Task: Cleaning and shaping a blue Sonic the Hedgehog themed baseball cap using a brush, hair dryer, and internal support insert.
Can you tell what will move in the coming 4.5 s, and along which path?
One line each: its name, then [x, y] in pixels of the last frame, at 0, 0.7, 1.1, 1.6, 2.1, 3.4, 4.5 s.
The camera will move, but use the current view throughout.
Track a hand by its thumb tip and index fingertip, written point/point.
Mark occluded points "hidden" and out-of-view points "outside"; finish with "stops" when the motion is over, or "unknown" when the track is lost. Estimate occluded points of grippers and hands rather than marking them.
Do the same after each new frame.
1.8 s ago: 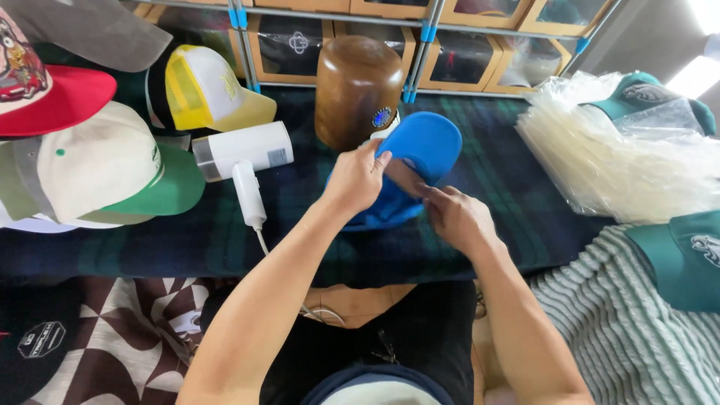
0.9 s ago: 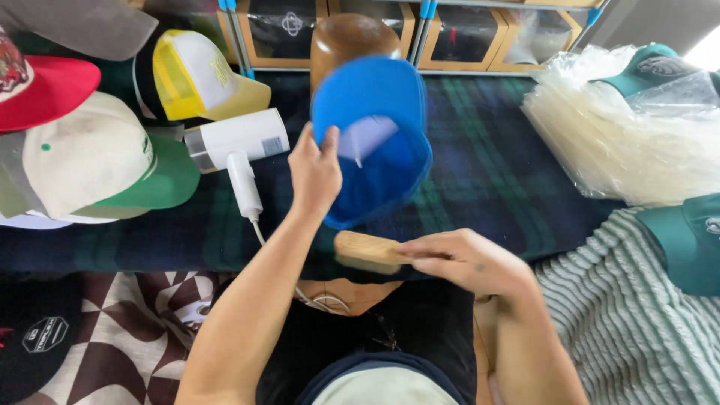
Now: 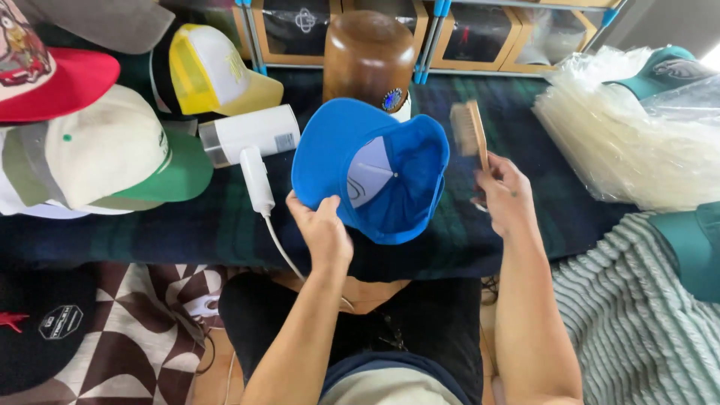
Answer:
wooden-handled brush: [476, 144] [468, 165] stops
white cap support insert: [402, 110] hidden hidden hidden hidden hidden [391, 180]
left hand: [341, 198]/[309, 183] [362, 228]/[353, 225] [366, 234]/[362, 240] [346, 208]/[335, 204] [350, 209]/[313, 173] [340, 200]/[329, 171] [351, 193]/[356, 159]
right hand: [478, 171]/[483, 156] [432, 140]/[432, 115] [419, 109]/[422, 90] [421, 195]/[435, 173] [473, 149]/[465, 147] [454, 111]/[460, 93] [389, 161]/[379, 163]

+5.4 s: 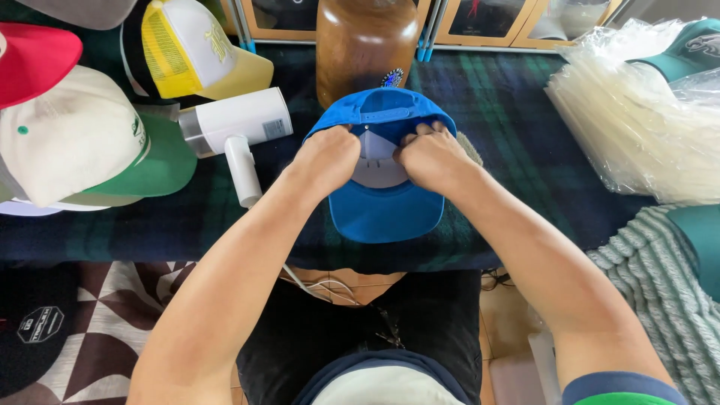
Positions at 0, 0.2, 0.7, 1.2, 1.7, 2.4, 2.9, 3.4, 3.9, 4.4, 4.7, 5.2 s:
white cap support insert: [380, 172] [395, 156] [399, 153] [411, 154] [414, 157] [412, 159] [402, 168] [402, 162] [405, 161] [401, 170] [401, 169] [405, 162]
left hand: [353, 146]/[356, 146] [357, 147]/[355, 149] [346, 146]/[350, 144] [345, 153]/[347, 137] [347, 146]/[349, 136] [351, 156]/[345, 134] [373, 150]/[369, 146] [392, 169]/[394, 159] [406, 177]/[384, 164] [395, 167]/[382, 155] [393, 167]/[386, 161] [390, 169]/[387, 173]
right hand: [406, 163]/[411, 165] [356, 187]/[375, 184] [339, 205]/[349, 188] [330, 173]/[334, 171] [333, 184]/[338, 169] [342, 165]/[342, 165] [437, 154]/[422, 149] [424, 149]/[433, 145] [429, 158]/[432, 155] [414, 180]/[426, 190] [412, 182]/[433, 188] [424, 176]/[430, 168]

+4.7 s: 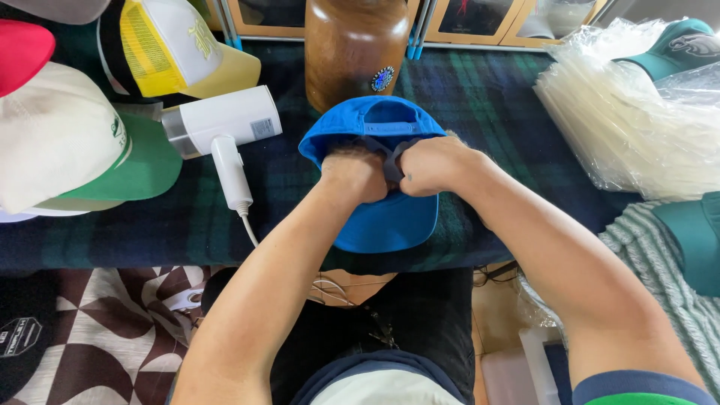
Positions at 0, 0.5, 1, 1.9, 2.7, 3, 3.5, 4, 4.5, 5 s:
blue Sonic baseball cap: [380, 171] [377, 166] [384, 166] [380, 162] [379, 163] [372, 166] [383, 108] [369, 106] [353, 39] [363, 65]
white cap support insert: [391, 168] [396, 160] [399, 165] [389, 171] [380, 177] [360, 176] hidden hidden hidden hidden
left hand: [383, 166]/[376, 159] [380, 168]/[377, 172] [387, 164]/[377, 153] [367, 159]/[358, 163] [344, 169]/[329, 152] [331, 190]/[310, 156] [361, 239]/[338, 220] [338, 51]/[323, 11] outside outside
right hand: [403, 181]/[424, 187] [414, 175]/[421, 166] [427, 172]/[421, 171] [420, 165]/[417, 154] [397, 192]/[402, 183] [372, 149]/[391, 131] [397, 73]/[371, 48] [417, 71]/[405, 49] outside [393, 19]/[393, 10]

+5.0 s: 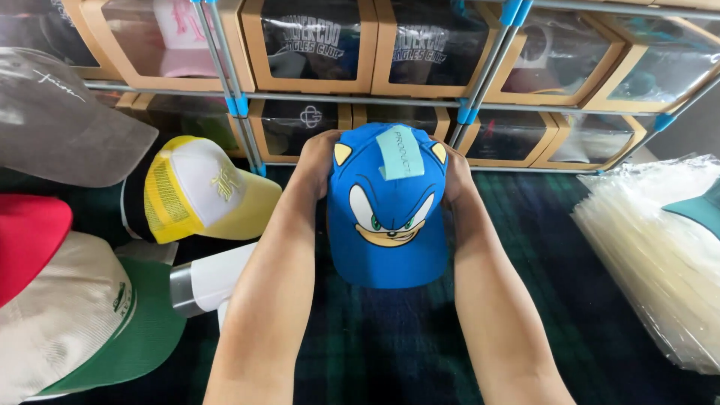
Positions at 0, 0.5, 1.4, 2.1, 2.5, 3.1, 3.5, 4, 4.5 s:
blue Sonic baseball cap: [387, 205] [387, 201] [396, 304] [389, 325] [386, 348] [382, 287] [383, 305] [382, 298] [385, 305]
left hand: [343, 132]/[353, 131] [313, 141]/[329, 152] [302, 283]/[322, 256] [327, 364]/[313, 326] [310, 335]/[304, 277] [311, 221]/[338, 210] [320, 240]/[350, 235] [321, 241]/[350, 238] [314, 240]/[334, 228]
right hand: [420, 160]/[419, 148] [440, 160]/[438, 154] [472, 262]/[455, 245] [445, 379]/[442, 360] [468, 321]/[459, 275] [454, 208]/[445, 188] [446, 228]/[432, 214] [449, 222]/[438, 212] [458, 237]/[443, 222]

